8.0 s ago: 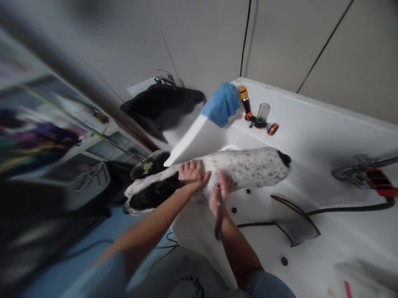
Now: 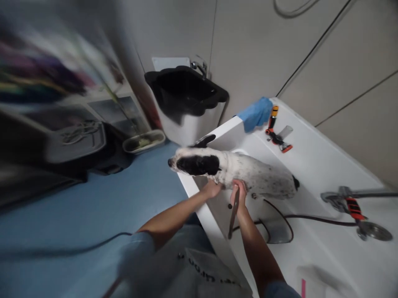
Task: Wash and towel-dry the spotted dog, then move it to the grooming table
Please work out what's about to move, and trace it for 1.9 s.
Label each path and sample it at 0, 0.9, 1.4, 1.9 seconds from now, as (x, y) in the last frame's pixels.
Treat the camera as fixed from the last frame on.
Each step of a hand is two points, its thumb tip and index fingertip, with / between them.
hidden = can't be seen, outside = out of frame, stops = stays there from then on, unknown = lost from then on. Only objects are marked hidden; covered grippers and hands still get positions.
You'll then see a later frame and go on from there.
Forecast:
dark rubber water hose: (233, 220) (233, 202) (236, 189) (219, 190)
black and white spotted dog: (233, 171) (228, 170) stops
left hand: (223, 181)/(220, 179) (228, 183)/(229, 162) (231, 181)/(231, 165) (228, 183)/(230, 169)
right hand: (234, 184)/(230, 182) (255, 173)/(257, 167) (249, 162)/(248, 158) (223, 157)/(225, 161)

